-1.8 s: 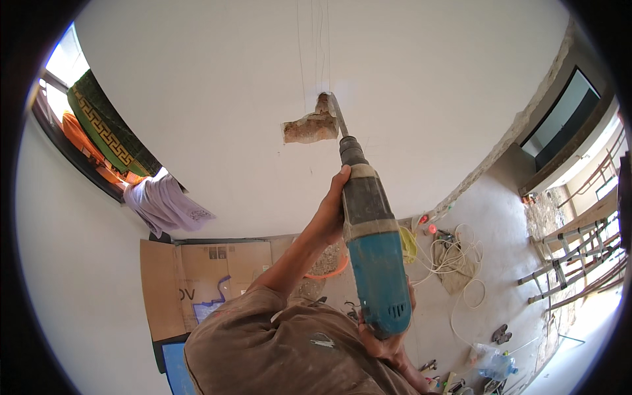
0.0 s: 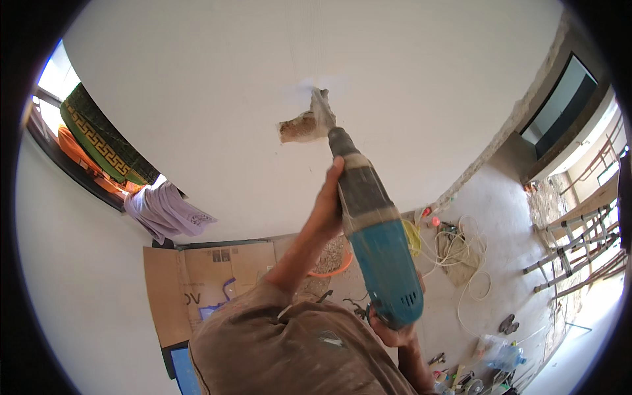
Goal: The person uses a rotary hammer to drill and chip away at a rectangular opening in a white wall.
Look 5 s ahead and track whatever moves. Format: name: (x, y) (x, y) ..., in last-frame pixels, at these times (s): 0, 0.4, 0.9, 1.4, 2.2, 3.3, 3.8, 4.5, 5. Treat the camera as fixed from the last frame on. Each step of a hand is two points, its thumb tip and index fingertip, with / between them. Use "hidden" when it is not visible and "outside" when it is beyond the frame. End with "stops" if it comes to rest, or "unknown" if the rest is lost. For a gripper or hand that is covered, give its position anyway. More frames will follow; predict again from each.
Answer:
teal and black rotary hammer: (373, 222) (375, 239) (380, 252) (383, 218) (401, 183) (378, 213) (390, 175) (370, 284) (368, 323)
left hand: (334, 157)/(363, 166) (333, 154)/(367, 163) (344, 169)/(375, 181) (341, 146)/(371, 157) (343, 126)/(374, 134) (316, 139)/(362, 144) (312, 112)/(361, 116) (344, 229)/(367, 238) (336, 282)/(351, 290)
right hand: (374, 321)/(403, 269) (383, 321)/(421, 262) (379, 326)/(418, 281) (389, 312)/(429, 256) (412, 281)/(419, 262) (380, 321)/(414, 277) (417, 320)/(431, 294) (379, 350)/(406, 316) (383, 367)/(393, 332)

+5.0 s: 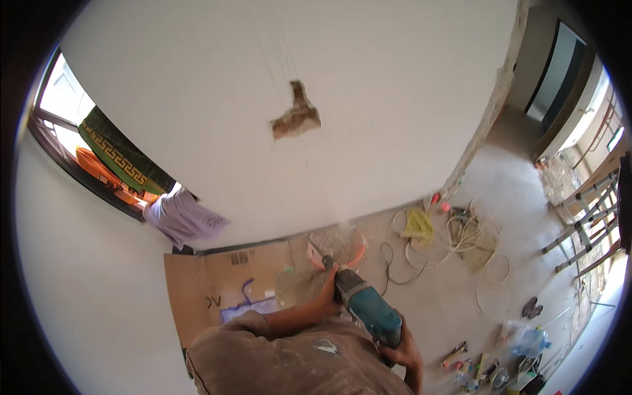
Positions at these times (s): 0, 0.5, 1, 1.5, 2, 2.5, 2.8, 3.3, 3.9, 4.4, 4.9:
teal and black rotary hammer: (365, 301) (341, 334) (339, 348) (346, 354) (334, 354) (313, 350) (308, 355) (320, 354) (345, 322) (353, 293) (357, 230)
black power cord: (391, 272) (391, 272) (391, 272) (391, 272) (391, 272) (390, 292) (386, 291) (403, 319) (435, 296) (407, 287) (407, 287)
left hand: (333, 263)/(351, 272) (303, 314)/(332, 315) (309, 332)/(334, 326) (319, 333)/(343, 328) (310, 325)/(330, 328) (294, 328)/(309, 330) (289, 337)/(301, 337) (298, 331)/(314, 333) (317, 303)/(341, 301) (317, 258)/(341, 259) (328, 191)/(346, 194)
right hand: (380, 345)/(391, 310) (372, 359)/(364, 325) (363, 374)/(353, 341) (363, 387)/(360, 355) (362, 379)/(363, 353) (361, 343)/(374, 333) (366, 351)/(376, 339) (419, 323)/(416, 326) (440, 310)/(447, 298) (374, 343)/(385, 302) (365, 300)/(386, 261)

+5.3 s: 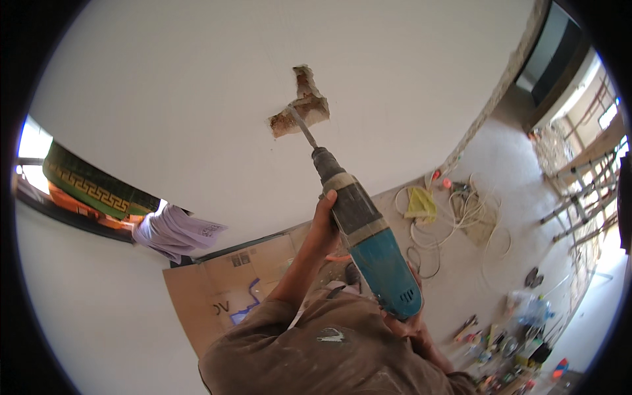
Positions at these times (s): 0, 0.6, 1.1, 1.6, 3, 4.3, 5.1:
teal and black rotary hammer: (368, 237) (356, 244) (397, 276) (399, 239) outside (376, 217) (364, 229)
left hand: (329, 189)/(350, 188) (315, 179)/(344, 182) (362, 218)/(380, 215) (359, 177)/(382, 179) (295, 32)/(340, 22) (335, 159)/(364, 159) (327, 164)/(358, 175)
right hand: (387, 314)/(406, 264) (380, 316)/(403, 258) (402, 340)/(426, 298) (404, 322)/(430, 272) outside (390, 291)/(420, 246) (372, 298)/(400, 260)

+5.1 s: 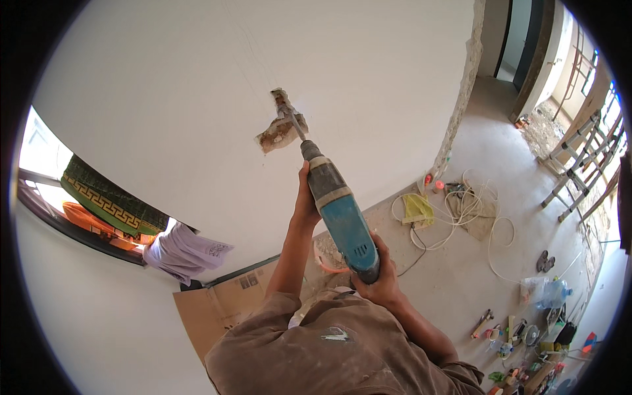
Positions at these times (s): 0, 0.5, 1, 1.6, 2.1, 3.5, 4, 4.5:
teal and black rotary hammer: (339, 209) (344, 208) (319, 206) (339, 215) (343, 216) (355, 215) (350, 202) (339, 196)
left hand: (303, 160)/(330, 168) (308, 157)/(332, 162) (287, 159)/(313, 167) (305, 164)/(330, 171) (308, 172)/(331, 175) (312, 166)/(337, 169) (304, 147)/(334, 151) (293, 140)/(325, 146)
right hand: (354, 272)/(373, 230) (360, 267)/(379, 225) (336, 269)/(349, 225) (356, 281)/(374, 232) (362, 269)/(374, 230) (372, 285)/(395, 239) (370, 278)/(394, 230) (354, 283)/(385, 228)

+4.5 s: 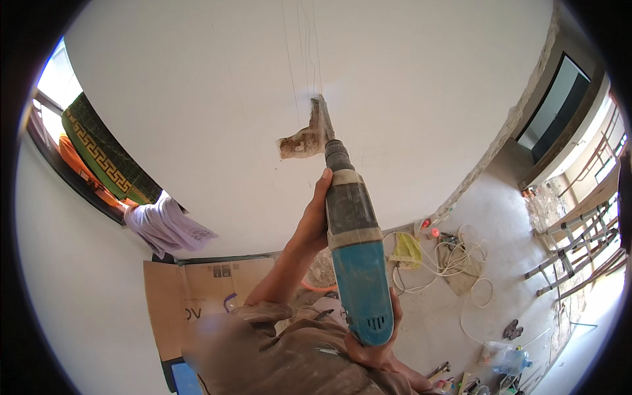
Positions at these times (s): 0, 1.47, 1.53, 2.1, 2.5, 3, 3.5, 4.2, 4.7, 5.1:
teal and black rotary hammer: (357, 245) (374, 242) (374, 242) (370, 231) (391, 244) (392, 217) (385, 235) (357, 247) (344, 231) (375, 244)
left hand: (325, 169)/(356, 184) (336, 171)/(364, 183) (336, 170)/(363, 181) (334, 159)/(360, 172) (348, 173)/(376, 184) (345, 145)/(375, 157) (340, 161)/(370, 172) (313, 167)/(352, 180) (304, 156)/(342, 169) (337, 168)/(366, 183)
right hand: (345, 331)/(393, 290) (379, 332)/(413, 283) (378, 328)/(414, 282) (371, 321)/(410, 273) (396, 339)/(430, 287) (402, 321)/(439, 260) (394, 329)/(422, 276) (360, 345)/(391, 298) (341, 327)/(370, 287) (375, 341)/(419, 290)

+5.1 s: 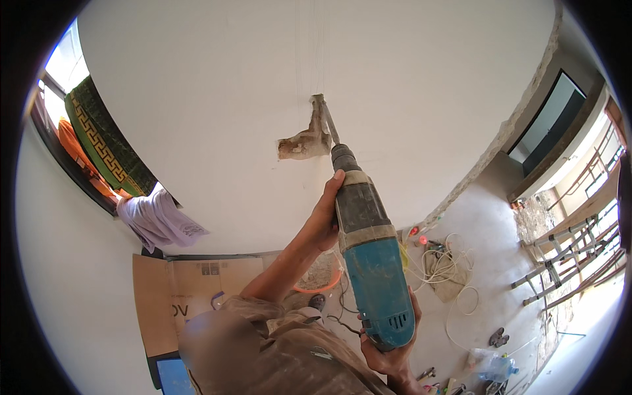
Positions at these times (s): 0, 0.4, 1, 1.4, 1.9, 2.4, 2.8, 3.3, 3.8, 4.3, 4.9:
teal and black rotary hammer: (369, 242) (378, 234) (405, 219) (431, 164) (390, 243) (383, 240) (381, 243) (382, 238) (376, 233) (390, 244) (415, 232)
left hand: (337, 170)/(363, 186) (344, 158)/(372, 175) (360, 134)/(390, 160) (365, 102)/(394, 123) (357, 171)/(377, 187) (349, 165)/(371, 182) (345, 171)/(368, 186) (347, 165)/(369, 183) (348, 163)/(366, 183) (362, 181)/(374, 197) (389, 180)/(390, 189)
right hand: (367, 336)/(409, 287) (378, 331)/(419, 280) (406, 328)/(405, 318) (465, 285)/(467, 252) (395, 337)/(426, 290) (387, 335)/(417, 288) (382, 339)/(412, 293) (385, 331)/(413, 283) (373, 328)/(398, 282) (394, 326)/(415, 284) (428, 304)/(425, 281)

